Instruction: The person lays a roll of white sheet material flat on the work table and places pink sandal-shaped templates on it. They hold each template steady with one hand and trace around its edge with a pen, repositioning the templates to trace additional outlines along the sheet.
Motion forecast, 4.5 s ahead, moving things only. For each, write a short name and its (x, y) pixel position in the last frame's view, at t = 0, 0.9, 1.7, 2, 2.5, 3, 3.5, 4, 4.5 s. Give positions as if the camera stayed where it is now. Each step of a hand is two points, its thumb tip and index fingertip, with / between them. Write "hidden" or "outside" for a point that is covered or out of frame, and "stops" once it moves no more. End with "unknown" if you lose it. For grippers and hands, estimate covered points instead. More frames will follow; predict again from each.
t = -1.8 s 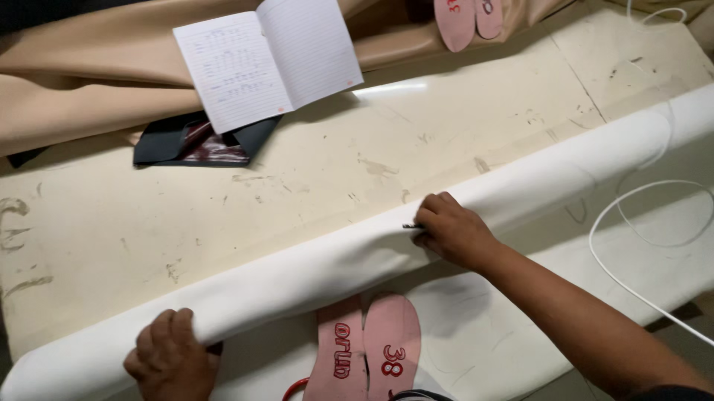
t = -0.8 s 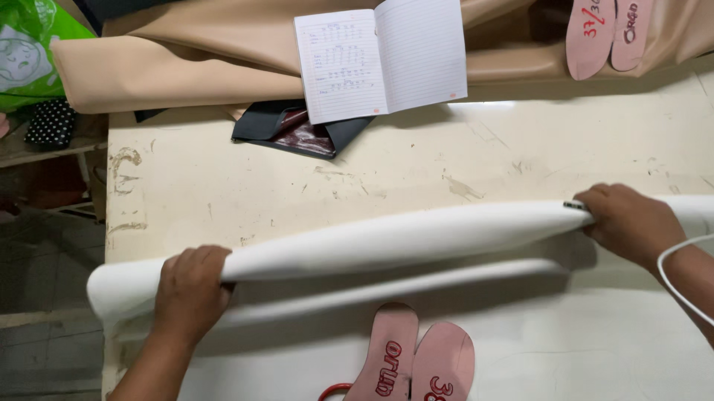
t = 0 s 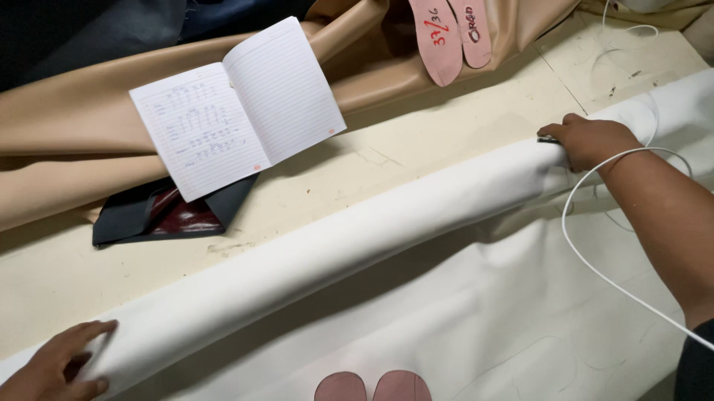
roll of white sheet material: (357, 239) (328, 199) (313, 227) (301, 238) (286, 224) (287, 223) (295, 240) (327, 291) (327, 291)
pink double sandal template marked 38/39: (374, 389) (374, 389) (374, 389) (374, 389) (374, 389) (374, 389) (374, 389) (374, 389) (339, 396)
black pen: (549, 139) (546, 96) (388, 284) (358, 361) (324, 164) (339, 171) (341, 207) (423, 336) (441, 341)
left hand: (117, 378)/(118, 320) (47, 338)/(24, 319) (266, 324)/(241, 286) (255, 292)/(215, 262) (225, 276)/(191, 252) (151, 259)/(97, 266) (177, 266)/(143, 254) outside/(237, 383) outside/(281, 397)
right hand: (579, 164)/(537, 136) (557, 109)/(553, 99) (395, 301)/(383, 279) (340, 351)/(324, 327) (319, 176)/(315, 133) (342, 179)/(329, 141) (335, 208)/(329, 175) (403, 347)/(420, 301) (419, 351)/(412, 334)

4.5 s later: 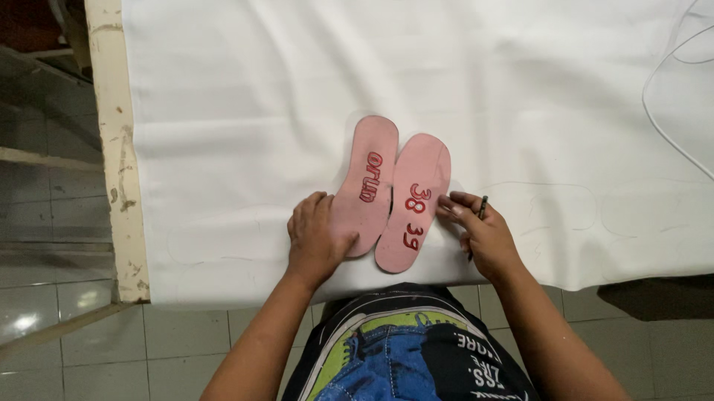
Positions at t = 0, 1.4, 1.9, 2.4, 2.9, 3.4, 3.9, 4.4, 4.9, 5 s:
pink double sandal template marked 38/39: (392, 195) (245, 148) (342, 147) (191, 116) (282, 141) (260, 150) stops
black pen: (482, 209) (343, 181) (421, 194) (337, 198) (380, 168) (372, 175) stops
left hand: (354, 237)/(329, 197) (276, 204)/(276, 194) (217, 161)/(202, 130) (229, 164)/(249, 163) (226, 205)/(205, 176) (221, 207)/(212, 186) stops
right hand: (460, 208)/(455, 198) (334, 186)/(336, 176) (396, 195)/(405, 185) (310, 199)/(328, 186) (355, 177)/(367, 161) (348, 182)/(357, 164) (350, 185)/(361, 172) (350, 183)/(358, 170) (349, 185)/(356, 175) (348, 185)/(356, 175)

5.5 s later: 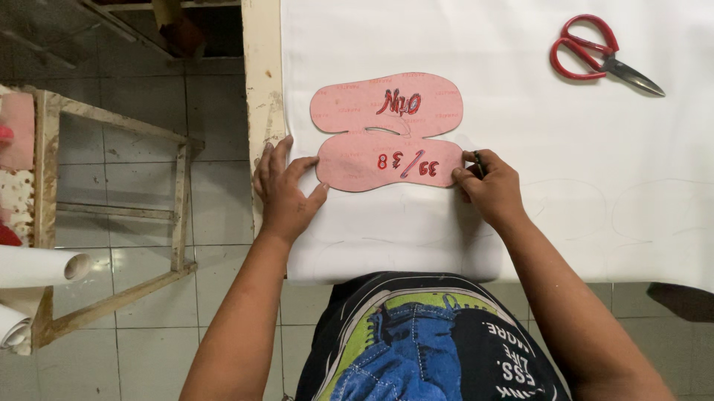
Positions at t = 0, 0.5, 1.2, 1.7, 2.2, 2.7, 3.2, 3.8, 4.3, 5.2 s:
pink double sandal template marked 38/39: (388, 133) (392, 131) (395, 134) (392, 133) (391, 133) (388, 133) (381, 125) (396, 128) (394, 115) (375, 138)
black pen: (480, 165) (475, 159) (495, 166) (487, 175) (481, 171) (478, 171) (398, 138) (342, 176) (350, 119) (305, 83)
left hand: (325, 189)/(317, 166) (428, 218)/(422, 171) (430, 220)/(420, 172) (424, 219)/(416, 176) (345, 196)/(333, 164) (344, 196)/(333, 167) (425, 216)/(403, 171) (428, 218)/(418, 191) (424, 222)/(406, 167) (409, 218)/(397, 178)
right hand: (457, 170)/(462, 160) (460, 170)/(471, 160) (473, 176)/(471, 159) (465, 183)/(468, 160) (457, 186)/(465, 156) (457, 185)/(465, 156) (390, 150)/(388, 141) (345, 186)/(353, 181) (344, 126)/(347, 125) (301, 91)/(306, 92)

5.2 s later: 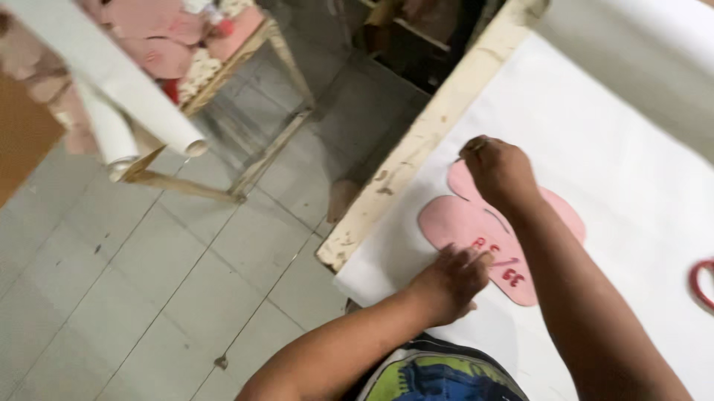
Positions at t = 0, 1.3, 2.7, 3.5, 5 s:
pink double sandal template marked 38/39: (491, 226) (501, 231) (502, 229) (495, 232) (541, 282)
black pen: (473, 149) (571, 289) (519, 234) (569, 303) (647, 360)
left hand: (471, 309)/(486, 270) (471, 303)/(487, 277) (462, 270)/(477, 266) (457, 268)/(476, 259) (480, 310)/(483, 252)
right hand: (466, 153)/(467, 155) (564, 286)/(566, 282) (517, 230)/(515, 227) (558, 302)/(561, 300) (620, 356)/(619, 347)

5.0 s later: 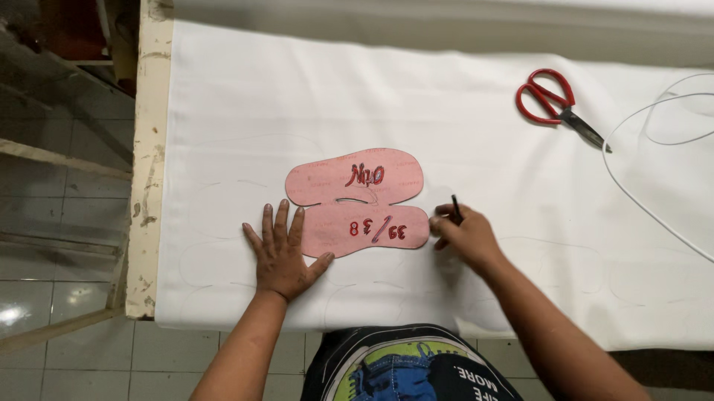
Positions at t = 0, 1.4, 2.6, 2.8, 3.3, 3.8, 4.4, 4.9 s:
pink double sandal template marked 38/39: (358, 203) (401, 181) (400, 182) (401, 182) (403, 174) (408, 182) (409, 178) (402, 185)
black pen: (456, 208) (490, 207) (485, 208) (484, 209) (370, 191) (340, 178) (330, 142) (482, 137)
left hand: (331, 257)/(299, 210) (343, 227)/(332, 208) (347, 233)/(332, 205) (352, 234)/(359, 209) (420, 264)/(406, 215) (417, 270)/(409, 229) (414, 268)/(407, 222) (413, 269)/(411, 218)
right hand: (436, 219)/(441, 212) (461, 216)/(470, 206) (460, 218)/(472, 218) (460, 218)/(474, 221) (362, 203)/(364, 201) (336, 192)/(343, 190) (326, 154)/(336, 153) (470, 139)/(473, 137)

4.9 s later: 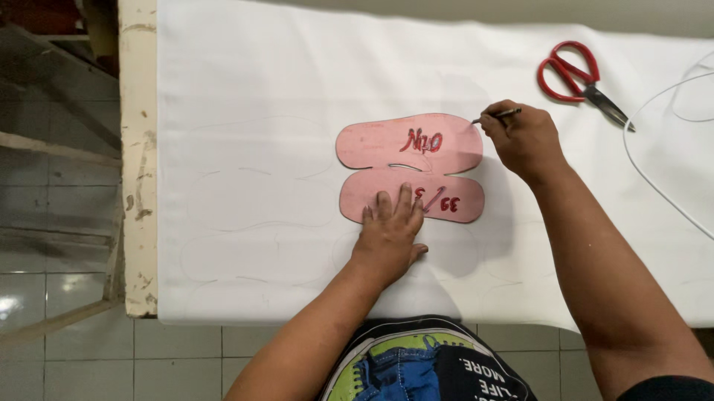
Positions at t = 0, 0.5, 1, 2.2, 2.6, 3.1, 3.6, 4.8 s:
roll of white sheet material: (496, 195) (496, 195) (496, 195) (496, 195) (496, 195) (496, 195) (496, 195) (332, 230)
pink double sandal template marked 38/39: (411, 168) (408, 167) (410, 163) (404, 165) (406, 161) (405, 168) (395, 164) (415, 144)
black pen: (496, 115) (481, 179) (448, 225) (419, 157) (407, 167) (485, 193) (455, 189) (502, 166)
left hand: (423, 254)/(420, 202) (420, 245)/(420, 199) (430, 169)/(413, 188) (399, 215)/(400, 200) (398, 214)/(402, 200) (397, 220)/(397, 200) (383, 214)/(377, 187) (215, 295)/(230, 282)
right hand: (484, 118)/(486, 115) (468, 181)/(467, 174) (436, 230)/(437, 221) (408, 158)/(407, 154) (397, 167)/(400, 163) (474, 201)/(484, 195) (441, 212)/(461, 190) (477, 184)/(479, 173)

